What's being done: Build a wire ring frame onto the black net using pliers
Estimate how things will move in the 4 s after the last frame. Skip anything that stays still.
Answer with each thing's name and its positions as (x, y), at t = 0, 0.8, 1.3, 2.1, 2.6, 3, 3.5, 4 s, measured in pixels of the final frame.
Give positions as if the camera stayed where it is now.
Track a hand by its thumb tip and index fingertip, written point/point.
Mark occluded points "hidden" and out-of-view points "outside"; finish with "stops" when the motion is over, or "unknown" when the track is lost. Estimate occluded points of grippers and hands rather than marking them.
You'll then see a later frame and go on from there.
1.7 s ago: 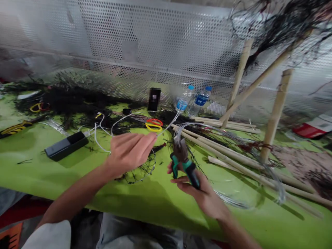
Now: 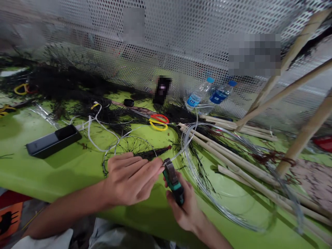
green-handled pliers: (173, 182) (183, 167) (183, 169) (182, 170) (185, 168) (183, 171) (181, 168) outside
curved piece of silver wire: (179, 154) (204, 135) (206, 142) (202, 141) (206, 141) (207, 144) (207, 139) (185, 59)
left hand: (158, 167)/(161, 164) (175, 152)/(174, 160) (180, 153)/(175, 166) (176, 154)/(169, 166) (177, 151)/(178, 163) (178, 154)/(174, 167) (178, 149)/(174, 165) (129, 82)/(137, 93)
right hand: (168, 193)/(163, 173) (170, 177)/(165, 156) (168, 179)/(165, 155) (170, 181)/(166, 160) (173, 178)/(170, 161) (174, 180)/(170, 161) (170, 179)/(168, 160) (261, 174)/(270, 149)

